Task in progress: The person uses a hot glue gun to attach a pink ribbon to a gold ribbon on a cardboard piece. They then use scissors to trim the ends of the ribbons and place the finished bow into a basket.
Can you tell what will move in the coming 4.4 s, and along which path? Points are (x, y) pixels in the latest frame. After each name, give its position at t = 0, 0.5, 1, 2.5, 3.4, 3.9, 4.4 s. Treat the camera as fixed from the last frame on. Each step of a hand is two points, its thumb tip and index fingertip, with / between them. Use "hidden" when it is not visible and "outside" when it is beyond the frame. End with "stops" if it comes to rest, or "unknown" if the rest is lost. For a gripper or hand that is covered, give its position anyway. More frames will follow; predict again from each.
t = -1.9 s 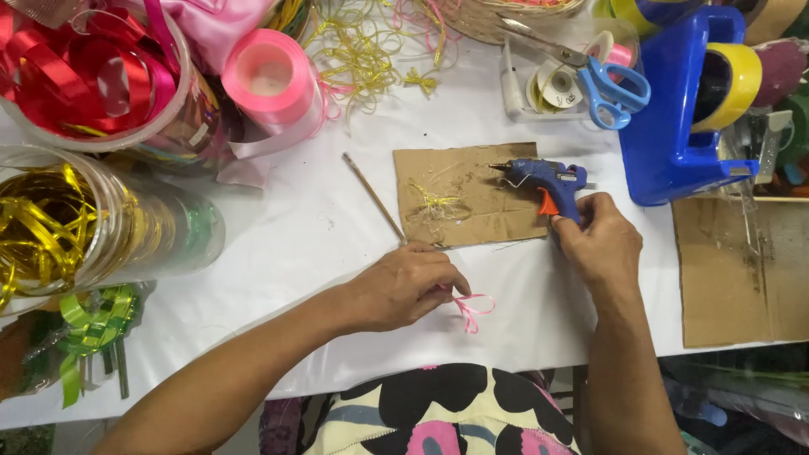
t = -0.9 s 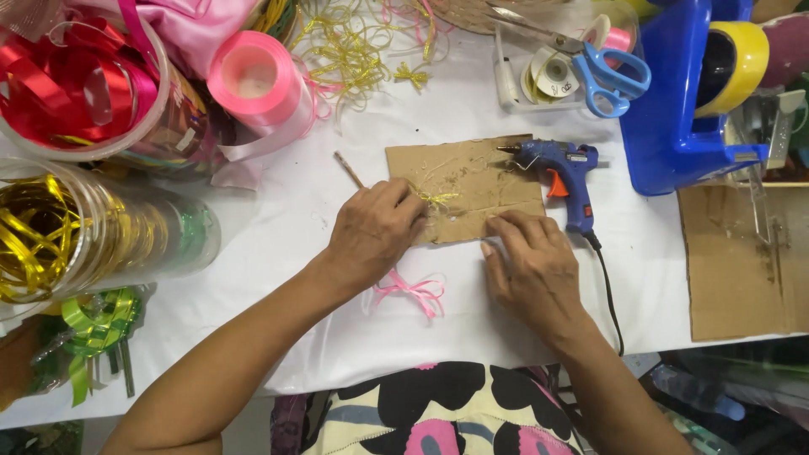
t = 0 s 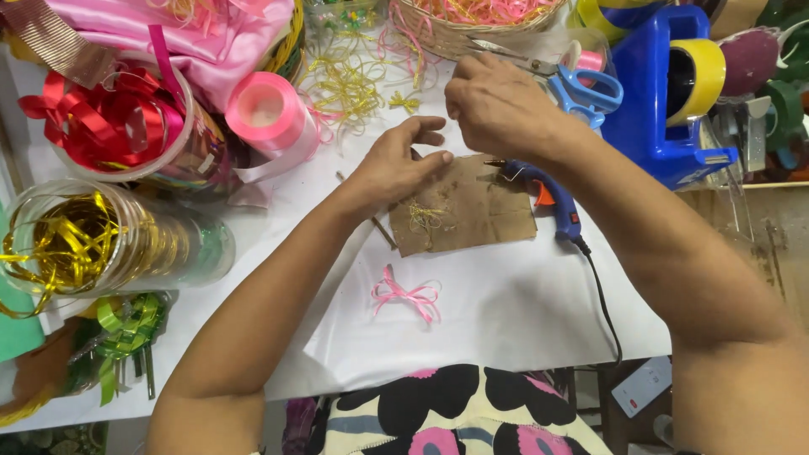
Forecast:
gold ribbon bow: (426, 215) (418, 201) hidden (406, 196) (407, 197) (411, 192) (423, 187)
left hand: (447, 156)/(443, 126) (423, 162)/(436, 172) (437, 157)/(451, 159) outside (373, 194)/(404, 167) (397, 189)/(395, 161) (423, 166)/(419, 138)
right hand: (467, 115)/(456, 117) (512, 58)/(494, 64) (474, 162)/(426, 133) outside (545, 107)/(534, 69) (583, 178)/(575, 141) outside

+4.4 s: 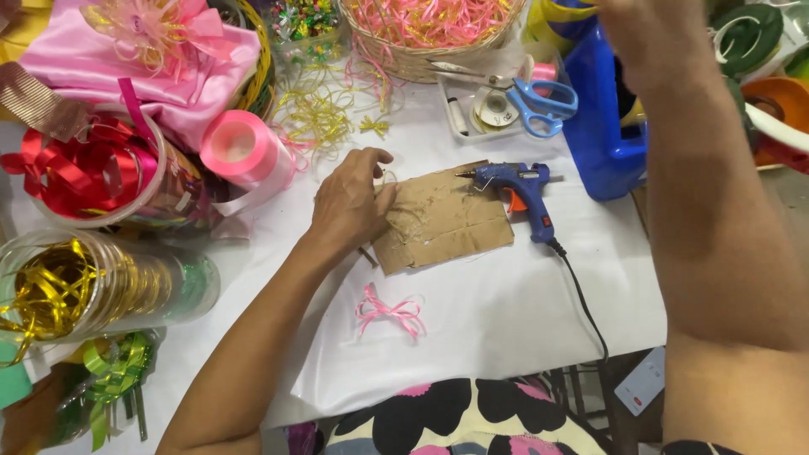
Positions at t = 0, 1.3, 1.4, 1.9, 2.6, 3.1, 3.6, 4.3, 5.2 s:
blue hot glue gun: (523, 186) (523, 186) (523, 186) (523, 186) (523, 186) (523, 186) (522, 182) (588, 143) (499, 206)
gold ribbon bow: (396, 206) (391, 208) (391, 208) (388, 203) (418, 223) (409, 224) (412, 225) (411, 225) (414, 216)
left hand: (394, 186)/(387, 160) (461, 63)/(470, 64) (452, 76)/(470, 58) (373, 197)/(365, 190) (402, 220)/(403, 223) (380, 222)/(382, 212) (384, 228)/(383, 222) (389, 225)/(387, 220) (389, 207)/(389, 202)
right hand: (549, 5)/outside (576, 76)/(555, 66) (580, 90)/(557, 77) (582, 192)/(560, 175) (524, 261)/(506, 243) (559, 239)/(559, 224) (539, 231)/(550, 216) (574, 196)/(604, 174) (505, 234)/(509, 235)

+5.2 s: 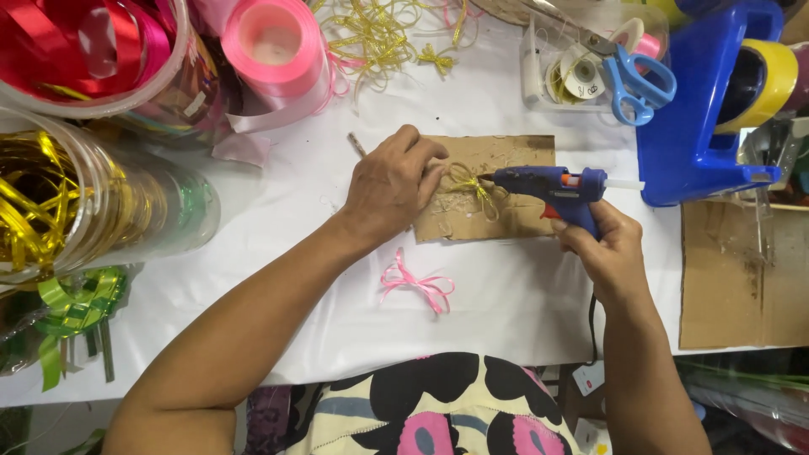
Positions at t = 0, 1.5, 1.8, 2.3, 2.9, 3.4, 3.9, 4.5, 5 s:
blue hot glue gun: (560, 191) (560, 210) (561, 210) (561, 208) (563, 205) (563, 207) (561, 205) (656, 172) (585, 169)
left hand: (442, 165)/(441, 159) (455, 177)/(449, 182) (454, 177)/(451, 181) (454, 178)/(450, 181) (454, 178)/(448, 183) (454, 177)/(447, 183) (453, 177)/(448, 183) (437, 167)/(445, 185) (454, 182)/(446, 186)
right hand: (559, 224)/(563, 225) (550, 231)/(560, 241) (552, 230)/(564, 241) (555, 227)/(565, 240) (556, 225)/(566, 238) (556, 228)/(567, 240) (553, 228)/(564, 240) (639, 200)/(638, 199) (577, 196)/(585, 187)

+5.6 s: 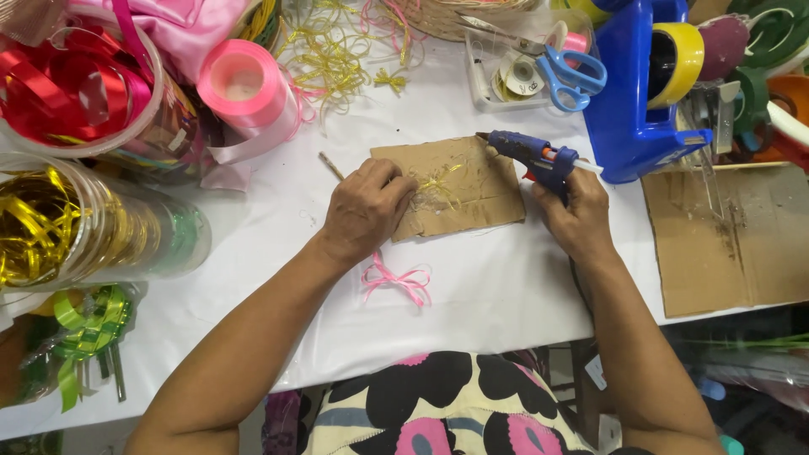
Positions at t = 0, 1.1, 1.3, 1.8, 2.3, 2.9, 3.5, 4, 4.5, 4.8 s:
blue hot glue gun: (541, 161) (555, 165) (551, 166) (544, 183) (549, 180) (546, 169) stops
gold ribbon bow: (437, 185) (444, 191) (441, 185) (441, 201) (443, 201) (438, 209) (436, 229) (440, 210) (434, 206) (434, 206)
left hand: (411, 183)/(410, 186) (415, 191)/(417, 190) (411, 189)/(416, 185) (411, 192)/(417, 185) (412, 191)/(419, 185) (421, 196)/(428, 186) (438, 213)/(447, 208) (424, 201)/(435, 187) (427, 208)/(429, 196) (419, 204)/(426, 196)
right hand: (537, 186)/(546, 177) (549, 191)/(556, 177) (574, 191)/(583, 167) (588, 195)/(591, 184) (549, 215)/(566, 206) (582, 200)/(581, 197) (462, 216)/(454, 197) (464, 208)/(455, 222) (455, 206)/(451, 215) (453, 204)/(450, 182)

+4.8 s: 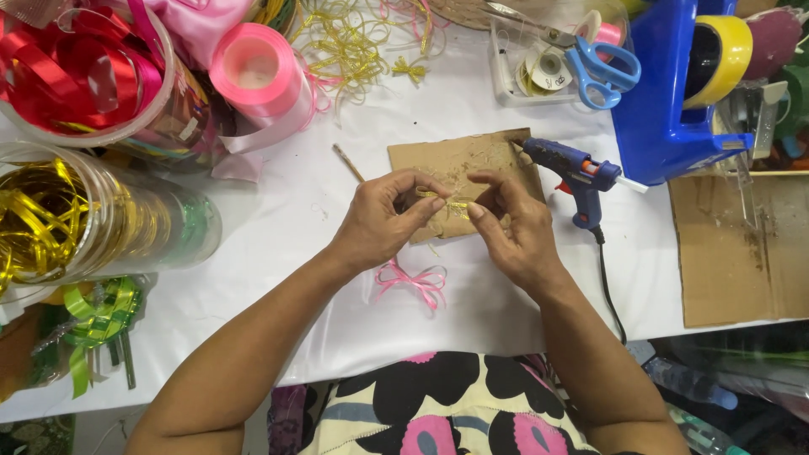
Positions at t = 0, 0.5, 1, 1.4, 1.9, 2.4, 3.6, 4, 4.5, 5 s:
pink ribbon bow: (410, 281) (410, 281) (419, 282) (429, 267) (455, 249) (420, 174) (424, 185) (439, 147) (413, 167) (411, 169)
gold ribbon bow: (454, 205) (450, 199) (465, 194) (480, 187) (502, 168) (485, 161) (457, 181) (445, 173) (390, 225) (391, 228)
left hand: (438, 202)/(445, 194) (427, 239)/(426, 213) (399, 275)/(406, 260) (409, 264)/(412, 256) (430, 248)/(426, 241) (401, 182)/(405, 172) (412, 175)/(418, 167) (407, 166)/(406, 158) (432, 187)/(433, 175) (414, 183)/(416, 179)
right hand: (474, 204)/(471, 180) (473, 202)/(469, 212) (485, 197)/(477, 207) (496, 191)/(486, 200) (521, 176)/(508, 185) (499, 164)/(486, 176) (469, 183)/(459, 196) (475, 176)/(469, 181) (422, 207)/(414, 211) (421, 212)/(410, 216)

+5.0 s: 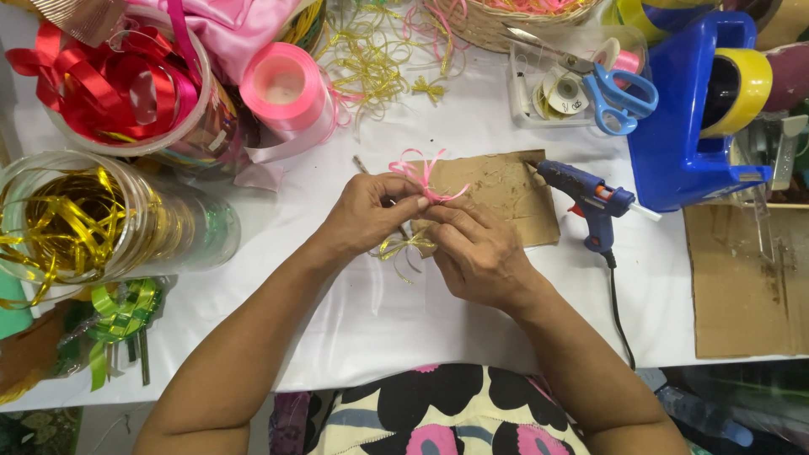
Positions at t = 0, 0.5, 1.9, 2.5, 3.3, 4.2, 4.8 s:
pink ribbon bow: (426, 187) (427, 194) (436, 225) (435, 225) stops
gold ribbon bow: (404, 245) (452, 210) (433, 236) (432, 233) (425, 242) stops
left hand: (428, 201)/(431, 196) (410, 201)/(421, 197) (427, 227)/(430, 231) (423, 225)/(423, 239) (426, 219)/(415, 246) (426, 227)/(430, 232) (425, 231)/(429, 236)
right hand: (434, 231)/(424, 234) (479, 206)/(470, 207) (456, 221)/(461, 231) (459, 221)/(462, 229) (453, 233)/(460, 244) stops

